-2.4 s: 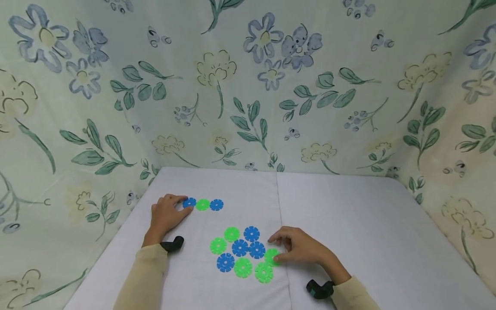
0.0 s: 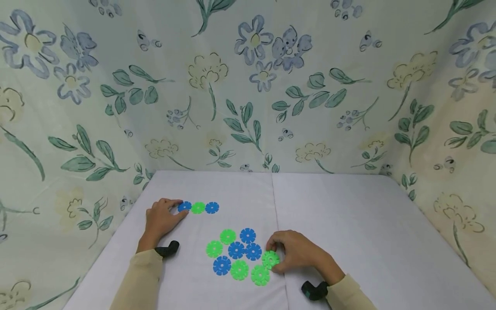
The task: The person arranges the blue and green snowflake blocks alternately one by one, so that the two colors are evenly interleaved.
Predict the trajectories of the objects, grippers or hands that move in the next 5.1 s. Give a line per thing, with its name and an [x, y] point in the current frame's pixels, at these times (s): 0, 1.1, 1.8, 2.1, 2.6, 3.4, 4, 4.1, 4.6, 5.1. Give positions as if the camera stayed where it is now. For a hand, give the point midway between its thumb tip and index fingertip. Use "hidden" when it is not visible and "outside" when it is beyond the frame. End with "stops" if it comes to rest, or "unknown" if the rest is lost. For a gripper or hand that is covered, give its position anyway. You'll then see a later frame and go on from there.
green snowflake block: [270, 259] [272, 249] [267, 231] [263, 225] [252, 209] [235, 197] [230, 201] [230, 202] [227, 206] [226, 207]
right hand: [274, 262] [274, 252] [270, 234] [266, 227] [253, 210] [236, 199] [231, 202] [231, 203] [229, 206] [229, 207]

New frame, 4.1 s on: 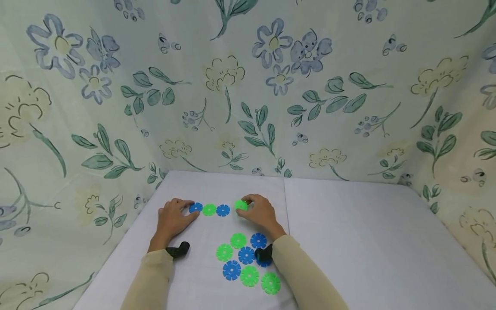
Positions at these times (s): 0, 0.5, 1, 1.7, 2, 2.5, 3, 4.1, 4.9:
right hand: [243, 206] [240, 209] [240, 211] [240, 212] [239, 212] [240, 205] [250, 193] [271, 232] [271, 252]

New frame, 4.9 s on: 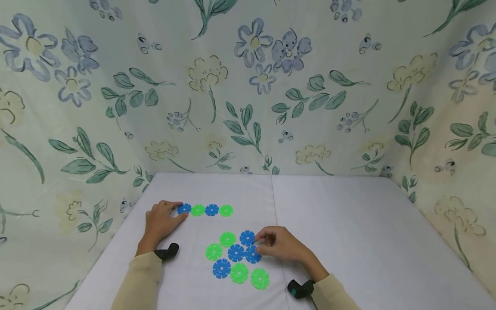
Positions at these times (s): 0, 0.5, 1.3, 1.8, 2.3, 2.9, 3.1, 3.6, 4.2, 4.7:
right hand: [259, 248] [260, 253] [259, 256] [258, 257] [258, 258] [260, 258] [261, 259] [262, 259] [263, 257] [265, 255]

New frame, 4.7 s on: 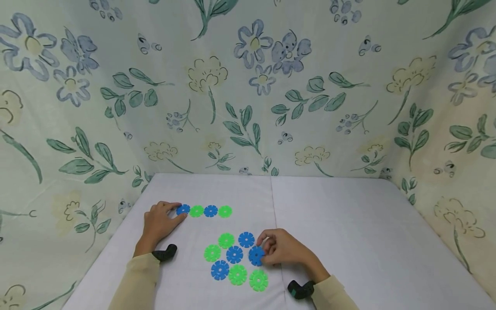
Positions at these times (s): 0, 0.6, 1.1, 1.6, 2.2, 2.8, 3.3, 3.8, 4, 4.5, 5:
blue snowflake block: [257, 256] [256, 248] [257, 233] [254, 209] [245, 199] [241, 203] [239, 209] stops
right hand: [263, 256] [264, 248] [264, 235] [261, 211] [252, 199] [248, 204] [246, 208] stops

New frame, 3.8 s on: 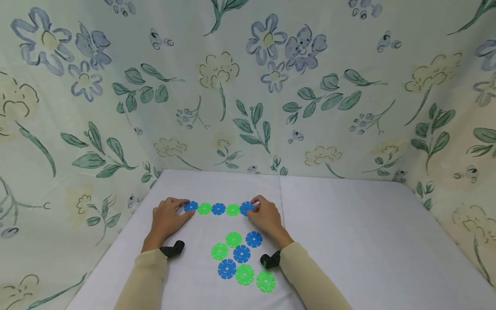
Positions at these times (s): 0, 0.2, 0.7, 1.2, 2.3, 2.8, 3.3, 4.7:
right hand: [254, 208] [254, 209] [254, 211] [255, 211] [263, 206] [271, 214] [283, 227] [265, 276]

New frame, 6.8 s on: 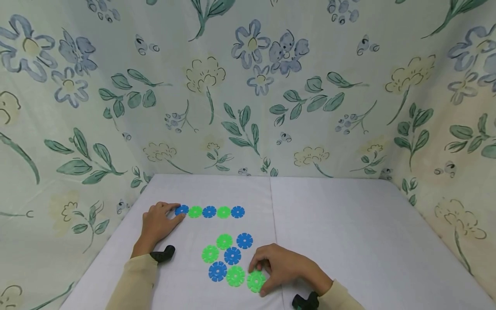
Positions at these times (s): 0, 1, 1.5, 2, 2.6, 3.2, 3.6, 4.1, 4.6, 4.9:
green snowflake block: [257, 282] [258, 285] [258, 285] [259, 284] [258, 280] [258, 271] [255, 262] [256, 236] [251, 219] [251, 205]
right hand: [258, 285] [259, 288] [259, 290] [260, 286] [259, 283] [259, 274] [256, 264] [257, 239] [252, 220] [253, 207]

